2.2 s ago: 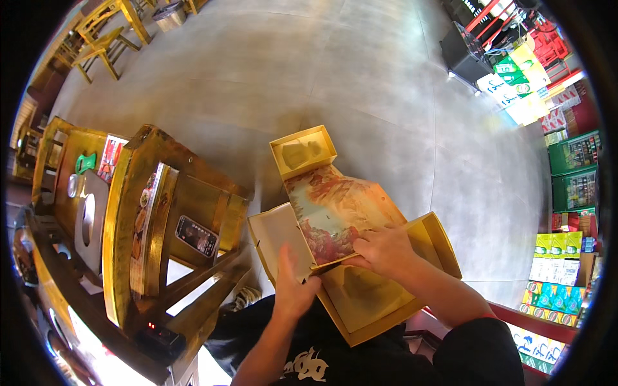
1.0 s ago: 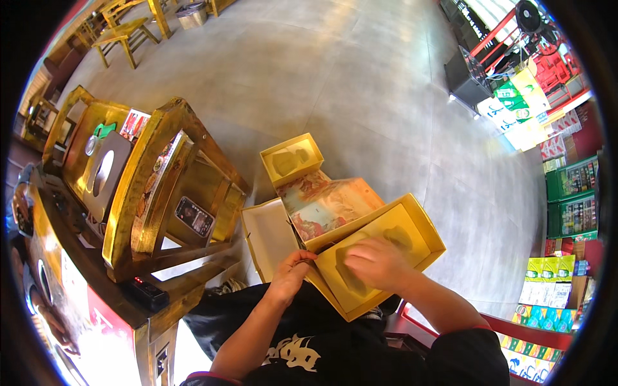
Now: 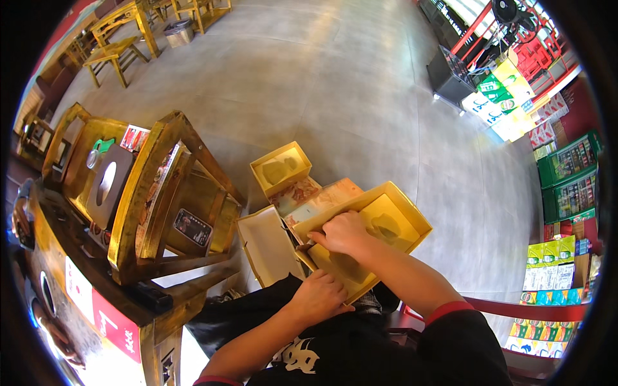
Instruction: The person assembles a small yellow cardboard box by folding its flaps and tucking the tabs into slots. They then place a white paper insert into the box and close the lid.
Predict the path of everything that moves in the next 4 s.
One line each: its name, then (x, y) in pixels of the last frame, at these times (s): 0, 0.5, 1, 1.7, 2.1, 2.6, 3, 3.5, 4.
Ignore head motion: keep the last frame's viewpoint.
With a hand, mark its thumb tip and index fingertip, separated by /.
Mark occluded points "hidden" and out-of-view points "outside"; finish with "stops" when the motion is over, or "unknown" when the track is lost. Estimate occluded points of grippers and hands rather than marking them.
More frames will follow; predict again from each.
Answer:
yellow cardboard gift box with patterned lid: (359, 236) (361, 242) (363, 242) (360, 244) (359, 243) (357, 242) (362, 246) stops
left hand: (353, 309)/(336, 298) (355, 307)/(339, 300) (357, 305)/(340, 301) (356, 304)/(342, 302) (357, 304)/(342, 302) (356, 304)/(343, 302) (323, 293)/(319, 283) (336, 299)/(329, 294) (333, 305)/(327, 302)
right hand: (318, 233)/(335, 235) (332, 225)/(341, 229) (336, 223)/(344, 229) (336, 224)/(344, 229) (337, 223)/(344, 227) (338, 222)/(348, 228) (331, 227)/(339, 231) (341, 229)/(348, 235) (343, 230)/(350, 235)

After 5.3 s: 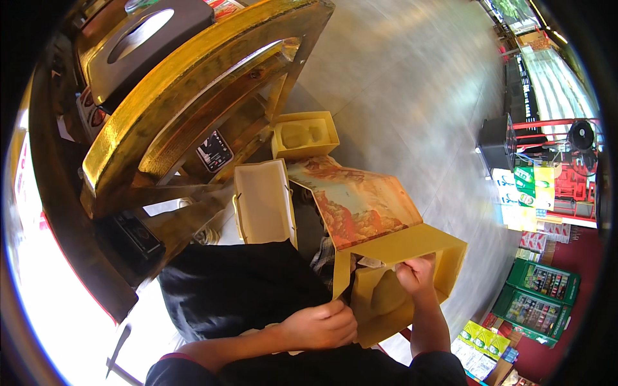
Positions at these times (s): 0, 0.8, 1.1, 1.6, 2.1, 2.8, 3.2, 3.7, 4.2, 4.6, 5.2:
yellow cardboard gift box with patterned lid: (398, 270) (397, 275) (400, 259) (400, 243) (396, 246) (394, 252) (393, 255) (392, 253) (384, 281) (378, 271) (380, 306)
pale yellow molded insert tray: (388, 294) (395, 285) (403, 269) (408, 246) (395, 250) (393, 258) (394, 258) (391, 261) (384, 286) (381, 279) (380, 302)
left hand: (343, 324)/(338, 323) (354, 296)/(361, 293) (360, 283)/(361, 280) (368, 301)/(362, 290) (357, 306)/(349, 294) (356, 305)/(344, 299) (354, 309)/(341, 300) (349, 301)/(341, 301) (322, 319)/(324, 317) (312, 304)/(312, 302) (310, 350)/(312, 348)
right hand: (400, 261)/(398, 260) (399, 256)/(406, 241) (404, 265)/(410, 250) (349, 248)/(364, 229) (347, 240)/(355, 231) (349, 238)/(357, 235) (341, 250)/(352, 240) (351, 246)/(356, 226) (355, 260)/(364, 233) (349, 290)/(352, 278) (323, 321)/(330, 312)

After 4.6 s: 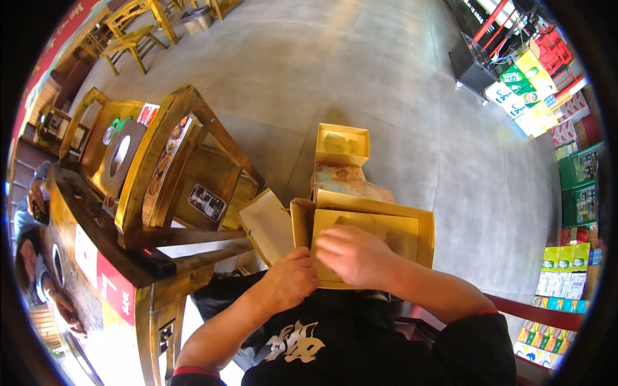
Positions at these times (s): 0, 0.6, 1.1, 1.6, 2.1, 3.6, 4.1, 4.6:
yellow cardboard gift box with patterned lid: (363, 239) (365, 269) (363, 276) (360, 267) (361, 268) (378, 257) (373, 261) (389, 283)
pale yellow molded insert tray: (369, 245) (374, 267) (375, 265) (365, 262) (365, 266) (378, 253) (391, 255) (394, 274)
left hand: (310, 288)/(309, 286) (302, 324)/(301, 321) (306, 337)/(304, 331) (308, 327)/(313, 320) (316, 329)/(314, 328) (342, 332)/(347, 323) (346, 337)/(353, 325) (357, 246)/(360, 236)
right hand: (330, 264)/(328, 252) (320, 299)/(324, 290) (349, 302)/(353, 295) (335, 291)/(342, 283) (312, 303)/(312, 298) (364, 293)/(351, 282) (362, 300)/(356, 297) (334, 313)/(333, 307)

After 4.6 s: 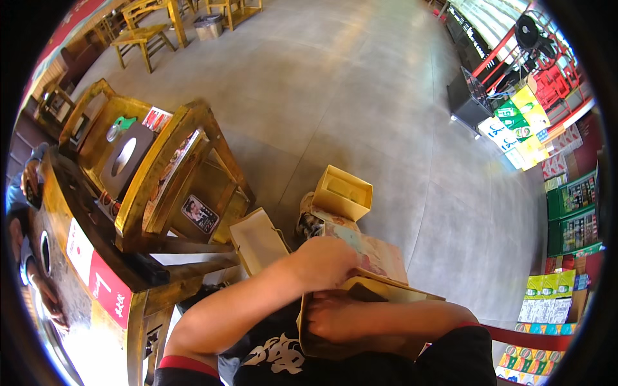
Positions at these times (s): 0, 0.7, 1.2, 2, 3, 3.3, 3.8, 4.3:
yellow cardboard gift box with patterned lid: (372, 307) (334, 292) (337, 287) (357, 283) (361, 276) (361, 269) (355, 269) (360, 270)
pale yellow molded insert tray: (377, 299) (341, 297) (336, 294) (378, 297) (374, 270) (371, 264) stops
left hand: (343, 272)/(347, 263) (339, 262)/(326, 250) (330, 256)/(313, 241) (348, 259)/(332, 247) (331, 329)/(330, 325) (339, 318)/(339, 315) (320, 314)/(318, 313) (320, 309)/(315, 309)
right hand: (318, 332)/(317, 327) (258, 295)/(259, 292) (275, 317)/(281, 313) (376, 338)/(382, 338) (335, 302)/(343, 297) (319, 274)/(331, 276) (302, 258)/(313, 261) (305, 260)/(316, 262)

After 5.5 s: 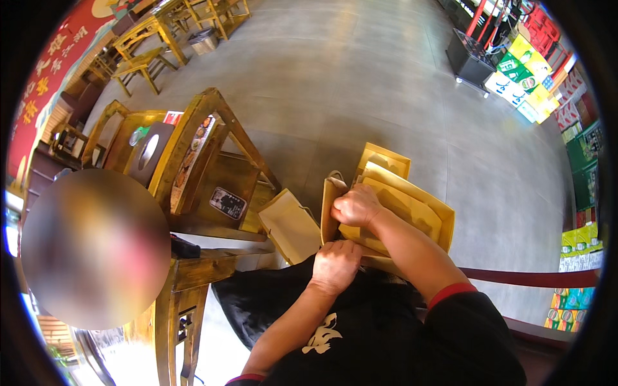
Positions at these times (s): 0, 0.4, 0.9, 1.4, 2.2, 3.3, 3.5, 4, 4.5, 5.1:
yellow cardboard gift box with patterned lid: (386, 217) (388, 218) (390, 220) (397, 235) (378, 198) (355, 222) (344, 220) (338, 215) (336, 211) (356, 202)
pale yellow molded insert tray: (394, 216) (396, 218) (396, 217) (420, 233) (378, 203) (366, 253) (358, 254) (354, 234) (345, 232) (354, 205)
left hand: (361, 259)/(352, 255) (357, 259)/(352, 258) (363, 267)/(355, 266) (358, 272)/(356, 272) (318, 183)/(314, 166) (292, 203)/(300, 190) (286, 204)/(291, 191) (287, 183)/(288, 178) (297, 171)/(292, 171) (341, 227)/(336, 221)
right hand: (334, 209)/(346, 212) (336, 210)/(347, 212) (338, 210)/(351, 218) (357, 244)/(377, 255) (348, 168)/(363, 159) (332, 282)/(340, 281) (336, 286)/(346, 285) (363, 214)/(361, 194) (380, 245)/(391, 236) (377, 195)/(387, 199)

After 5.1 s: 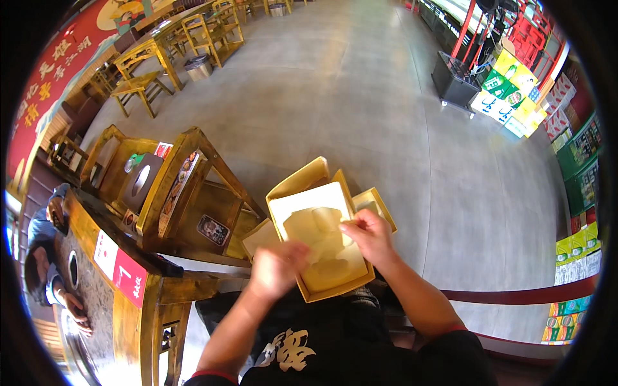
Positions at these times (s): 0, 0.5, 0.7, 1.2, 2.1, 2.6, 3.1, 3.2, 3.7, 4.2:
yellow cardboard gift box with patterned lid: (321, 232) (309, 224) (316, 226) (317, 226) (325, 219) (329, 225) (330, 239) (327, 240) (321, 229) (325, 230)
pale yellow molded insert tray: (319, 234) (300, 218) (310, 221) (310, 220) (317, 209) (326, 207) (316, 207) (310, 207) (307, 204) (313, 206)
left hand: (305, 255)/(301, 250) (353, 271)/(351, 269) (359, 276)/(356, 275) (352, 283)/(350, 279) (321, 273)/(320, 272) (341, 277)/(338, 278) (340, 287)/(337, 287) (340, 288)/(337, 288) (331, 280)/(331, 266) (323, 273)/(308, 263)
right hand: (340, 225)/(351, 228) (313, 207)/(331, 208) (322, 196)/(336, 197) (321, 188)/(328, 189) (327, 206)/(342, 178) (338, 213)/(358, 189) (331, 202)/(337, 178) (330, 199)/(334, 176) (326, 198)/(329, 176) (329, 201)/(336, 185)

